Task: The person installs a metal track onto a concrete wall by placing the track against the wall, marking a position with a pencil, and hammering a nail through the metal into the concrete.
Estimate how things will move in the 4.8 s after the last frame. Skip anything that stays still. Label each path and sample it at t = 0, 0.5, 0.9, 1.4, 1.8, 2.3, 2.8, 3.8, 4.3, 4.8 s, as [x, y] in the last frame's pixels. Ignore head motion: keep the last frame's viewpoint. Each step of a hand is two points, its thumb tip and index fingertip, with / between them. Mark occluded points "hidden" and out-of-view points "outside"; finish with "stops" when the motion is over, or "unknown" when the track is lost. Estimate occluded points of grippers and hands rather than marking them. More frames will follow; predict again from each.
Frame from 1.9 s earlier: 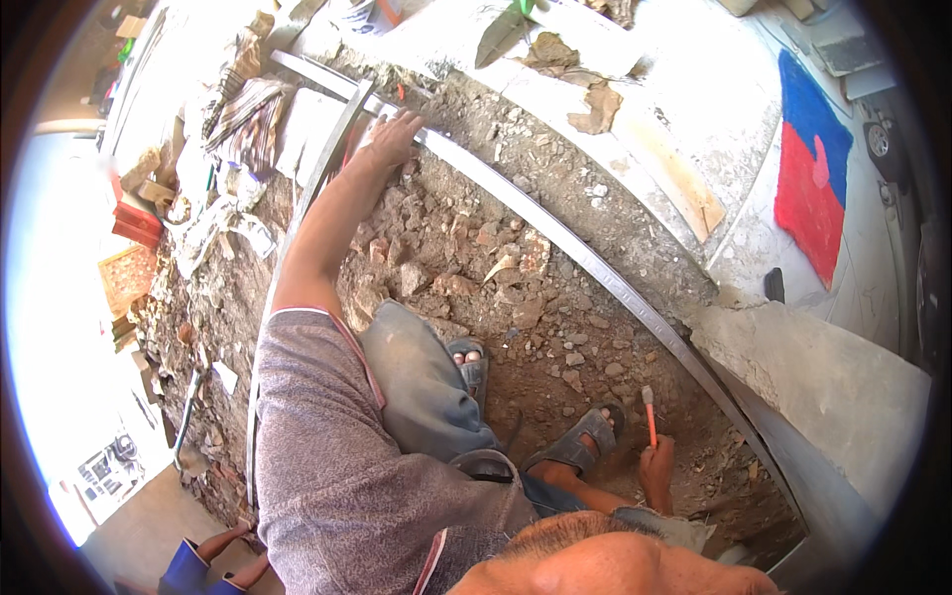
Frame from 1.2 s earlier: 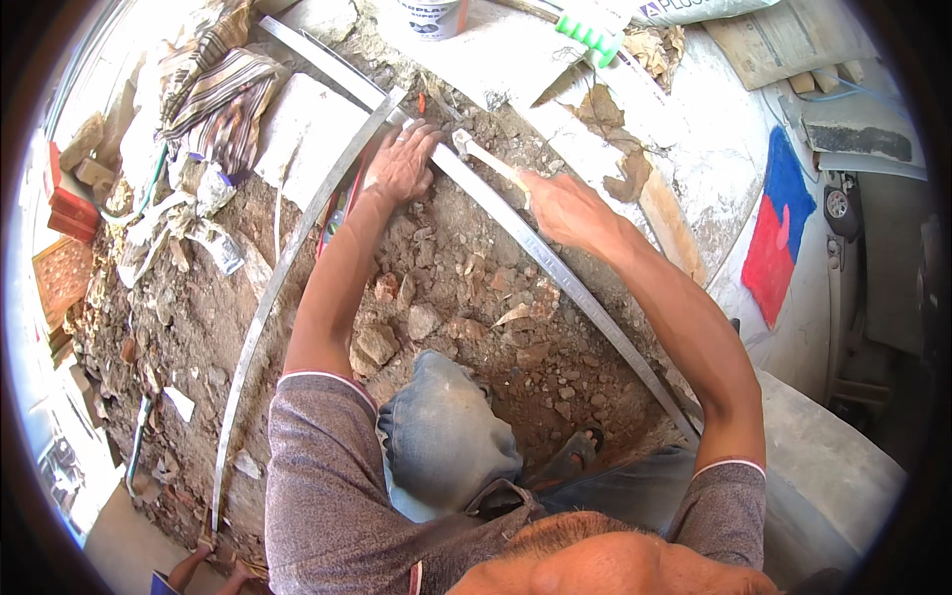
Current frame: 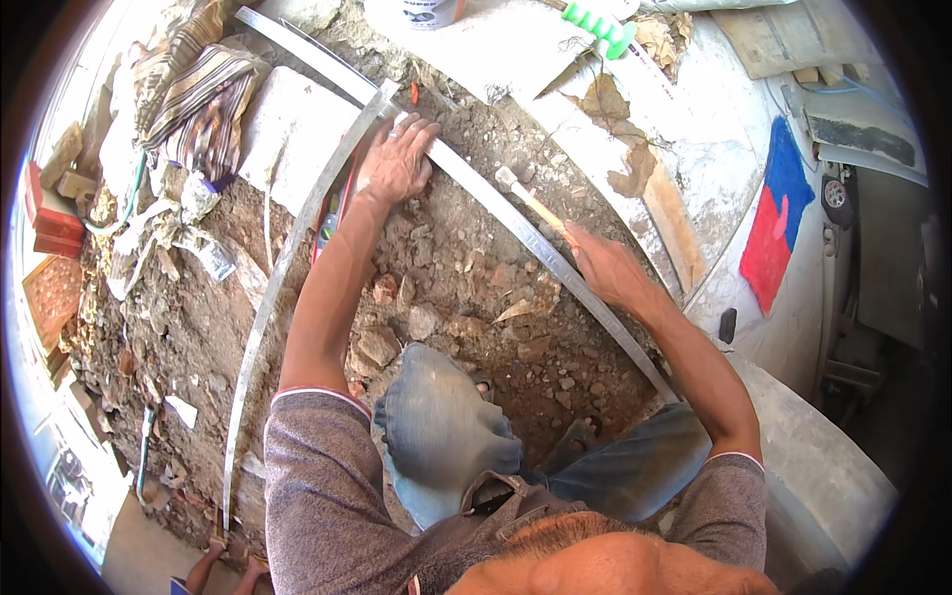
orange-handled hammer: [544, 213] [521, 195] [516, 147] [521, 137] [521, 137] [521, 137] [521, 137] [521, 137] [521, 134] [569, 301]
left hand: [421, 159]/[435, 125] [424, 160]/[428, 109] [418, 159]/[430, 119] [422, 160]/[432, 126] [420, 160]/[432, 127] [419, 161]/[433, 128] [423, 158]/[435, 129] [476, 206]/[470, 189] [417, 317]/[428, 315] [478, 333]/[478, 328]
right hand: [577, 243]/[566, 221] [560, 229]/[546, 202] [560, 188]/[542, 165] [479, 166]/[478, 167] [477, 167]/[478, 166] [478, 166]/[478, 166] [477, 167]/[481, 167] [647, 297]/[647, 293] [559, 179]/[559, 166] [615, 386]/[603, 363]

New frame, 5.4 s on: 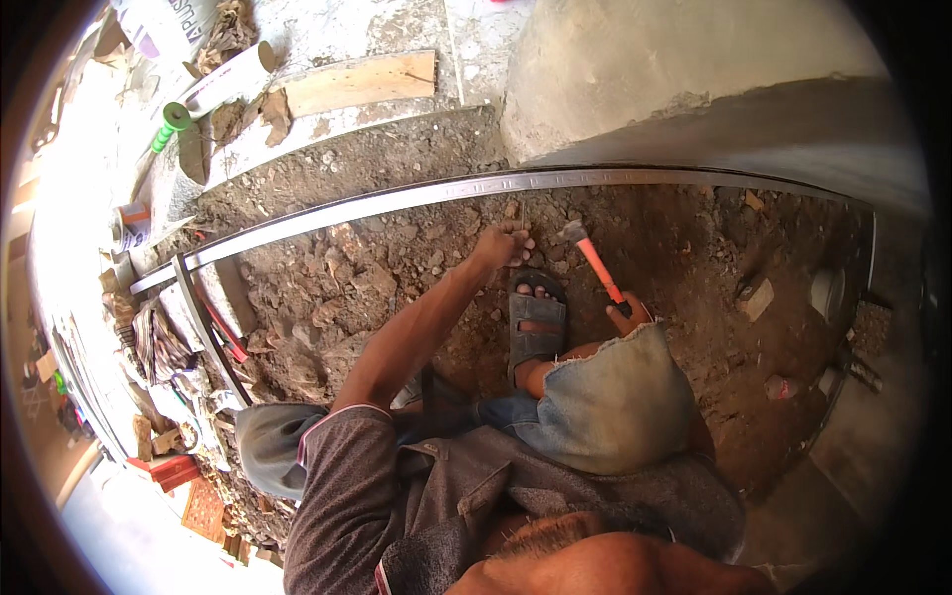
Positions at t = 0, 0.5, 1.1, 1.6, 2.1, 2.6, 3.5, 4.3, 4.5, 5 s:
thin steel nail: [527, 226] [525, 208] [528, 205] [528, 198] [530, 192] [528, 190] [535, 200] stops
long silver metal track with printed lettering: [498, 183] [498, 183] [498, 183] [498, 183] [498, 183] [498, 183] [552, 174] stops
left hand: [525, 229]/[530, 229] [528, 216]/[533, 213] [535, 215]/[537, 219] [531, 208]/[524, 212] [537, 195]/[537, 204] [530, 194]/[535, 200] [508, 174]/[506, 184] [512, 179]/[507, 183] stops
right hand: [608, 309]/[619, 296] [613, 306]/[618, 300] [612, 304]/[615, 296] [612, 302]/[622, 288] [609, 304]/[618, 290] [607, 303]/[617, 289] [536, 219]/[537, 213] [538, 217]/[532, 212] [536, 214]/[531, 211] [533, 205]/[525, 208]

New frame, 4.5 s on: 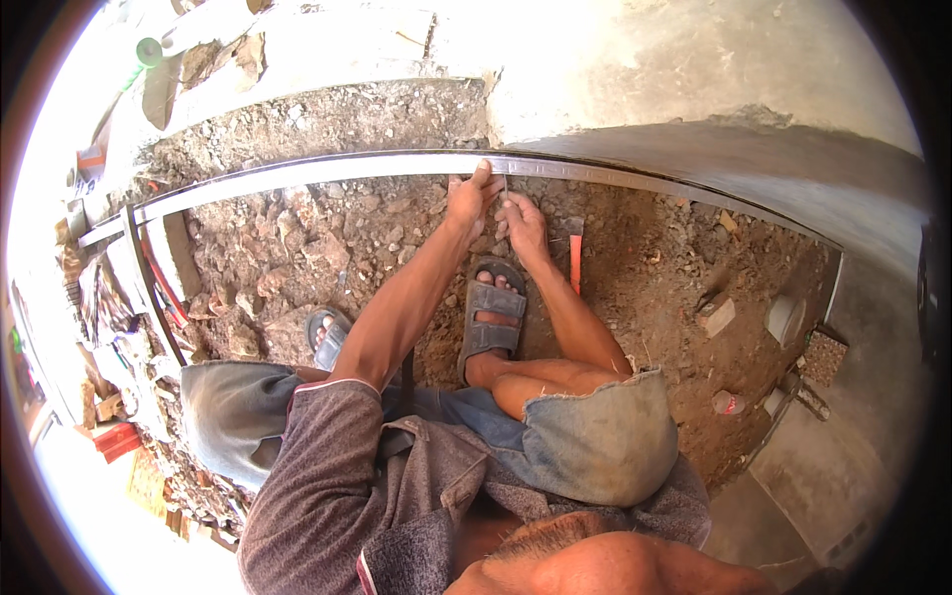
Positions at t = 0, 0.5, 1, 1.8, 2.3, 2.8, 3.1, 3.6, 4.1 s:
left hand: [485, 163]/[478, 167] [484, 165]/[481, 168] [484, 164]/[483, 168] [487, 164]/[481, 168] [486, 163]/[481, 168] [490, 179]/[486, 166] [481, 173]/[488, 153] stops
right hand: [505, 201]/[501, 197] [504, 192]/[495, 194] [506, 186]/[500, 179] [507, 179]/[501, 181] [508, 179]/[497, 181] [507, 180]/[499, 178] stops

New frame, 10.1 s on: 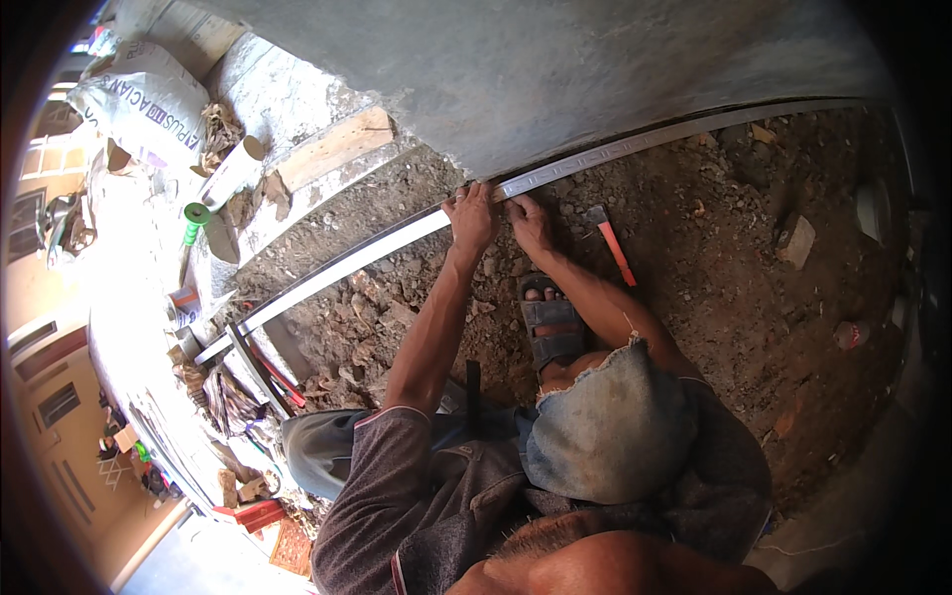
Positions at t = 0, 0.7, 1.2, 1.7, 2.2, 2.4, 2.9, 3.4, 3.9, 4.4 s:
long silver metal track with printed lettering: [534, 178] [535, 179] [532, 179] [531, 179] [529, 178] [525, 181] [520, 183] [485, 196] stops
left hand: [493, 205]/[489, 186] [502, 205]/[490, 185] [497, 205]/[489, 185] [494, 205]/[491, 187] [493, 208]/[486, 187] [492, 209]/[486, 188] [491, 206]/[485, 186] [509, 221]/[500, 209] [506, 209]/[506, 210] [516, 200]/[519, 202]
right hand: [510, 203]/[508, 198] [512, 201]/[508, 200] [508, 203]/[510, 197] [511, 204]/[508, 200] [513, 203]/[509, 201] [511, 204]/[511, 199] [514, 206]/[513, 198] [518, 194]/[517, 189] [514, 196]/[522, 190] [547, 199]/[550, 183]

